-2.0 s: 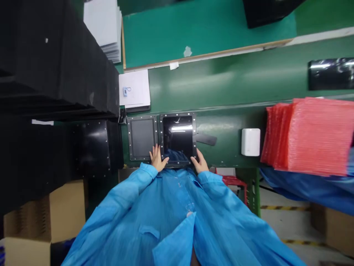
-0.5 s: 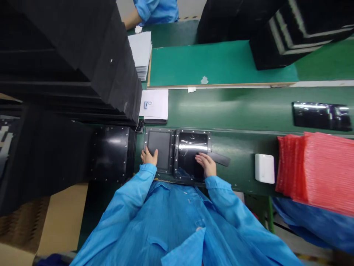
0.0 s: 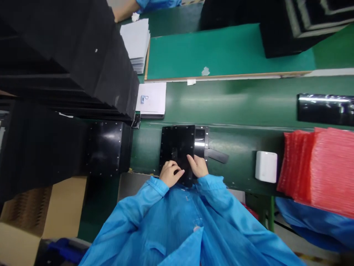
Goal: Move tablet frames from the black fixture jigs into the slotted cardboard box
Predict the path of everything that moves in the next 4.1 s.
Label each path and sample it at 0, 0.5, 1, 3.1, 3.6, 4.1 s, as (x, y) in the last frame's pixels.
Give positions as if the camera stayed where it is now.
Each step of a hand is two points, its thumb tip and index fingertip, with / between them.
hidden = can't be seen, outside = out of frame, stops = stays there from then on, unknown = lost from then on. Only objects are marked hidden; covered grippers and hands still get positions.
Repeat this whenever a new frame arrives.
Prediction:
black jig lid: (177, 151) (191, 155) hidden hidden hidden hidden
black and silver tablet frame: hidden outside outside outside (43, 186) (53, 183)
left hand: (183, 171)/(182, 172) (195, 184)/(192, 178) outside outside outside outside
right hand: (187, 156)/(189, 164) (213, 156)/(213, 164) (83, 178)/(99, 175) outside (29, 194)/(36, 189) (50, 187)/(54, 184)

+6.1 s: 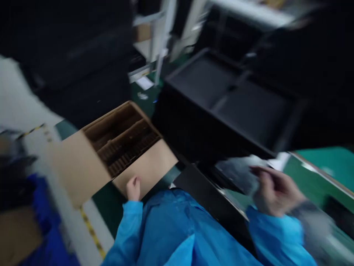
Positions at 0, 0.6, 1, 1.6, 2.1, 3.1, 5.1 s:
black jig lid: hidden (259, 166) (262, 169) (331, 239) (329, 238) (312, 222) (269, 196)
black jig base: hidden hidden (246, 168) (321, 238) (329, 241) stops
black and silver tablet frame: hidden hidden hidden hidden hidden outside (343, 122)
flat gray pry tool: hidden (336, 257) (336, 257) (336, 257) (331, 252) (339, 261) (339, 261)
left hand: (143, 173)/(143, 174) (239, 187)/(238, 180) (251, 162)/(238, 151) (328, 223)/(315, 219) outside/(333, 246) (330, 240)/(314, 210) (289, 146)/(281, 133)
right hand: (257, 175)/(249, 173) (313, 233)/(295, 222) unknown

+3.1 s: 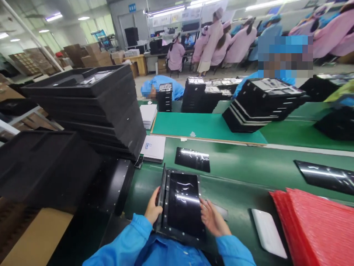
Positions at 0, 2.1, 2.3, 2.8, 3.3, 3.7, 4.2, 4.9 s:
black jig lid: (161, 198) (146, 193) stops
glossy black tablet panel: (192, 160) hidden (184, 204) (186, 202) (184, 203) (182, 204) (182, 205) (186, 205)
black and silver tablet frame: (184, 203) (33, 162) (37, 160) stops
left hand: (160, 210)/(159, 186) (54, 178)/(39, 175) (103, 208)/(105, 204) (120, 225)/(124, 222) (168, 225)/(166, 205) (171, 191)/(166, 183) (173, 181)/(169, 175) (183, 237)/(190, 231)

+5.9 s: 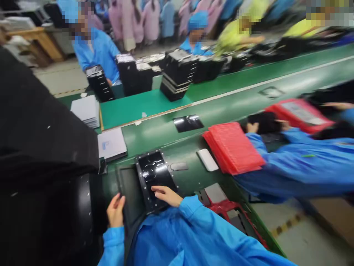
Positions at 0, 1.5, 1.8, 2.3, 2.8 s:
black jig lid: (69, 218) (74, 219) (90, 215) (156, 180) (156, 177)
black jig base: hidden (82, 218) (100, 213) (155, 183) (156, 179)
flat gray pry tool: (179, 166) (179, 166) (179, 166) (179, 166) (174, 172)
right hand: (153, 196)/(150, 189) (107, 210)/(110, 198) (110, 199)/(117, 197) (178, 177)/(178, 169) (177, 173)/(173, 168)

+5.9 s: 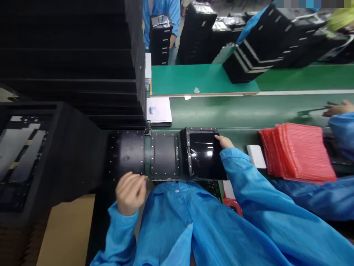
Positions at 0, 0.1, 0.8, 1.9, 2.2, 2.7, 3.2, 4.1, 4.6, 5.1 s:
black jig lid: (165, 155) (165, 155) (165, 155) (165, 155) (165, 155) (170, 154) (216, 153) (210, 154) (211, 148) (211, 148)
black jig lid: (127, 155) (127, 155) (127, 155) (127, 155) (127, 155) (127, 155) (127, 155) (127, 155) (131, 155) (171, 150)
black jig base: hidden hidden hidden hidden hidden hidden hidden hidden (133, 158) (183, 152)
glossy black tablet panel: hidden (205, 151) (193, 152) (201, 156) (201, 154) (203, 147) (203, 147) hidden hidden hidden
left hand: (143, 182)/(145, 180) (167, 186)/(171, 184) unknown

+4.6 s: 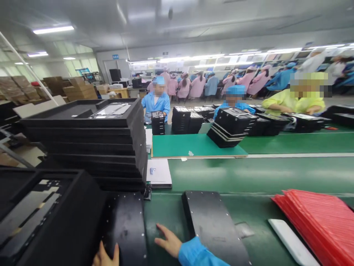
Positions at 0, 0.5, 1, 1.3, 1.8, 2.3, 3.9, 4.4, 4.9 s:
black jig lid: (125, 225) (170, 222) (209, 221) (204, 220) (200, 221) (208, 226) (166, 236) stops
black jig base: (125, 228) (174, 224) (261, 218) stops
black and silver tablet frame: hidden hidden hidden hidden hidden hidden (54, 203) outside (4, 191)
flat gray pry tool: (243, 231) (243, 231) (243, 231) (239, 225) (239, 223) (235, 212) hidden hidden hidden
right hand: (155, 238)/(153, 225) (193, 231)/(190, 228) (247, 237)/(239, 215) (243, 231)/(235, 218) (251, 233)/(240, 223) (238, 222)/(229, 207) unknown

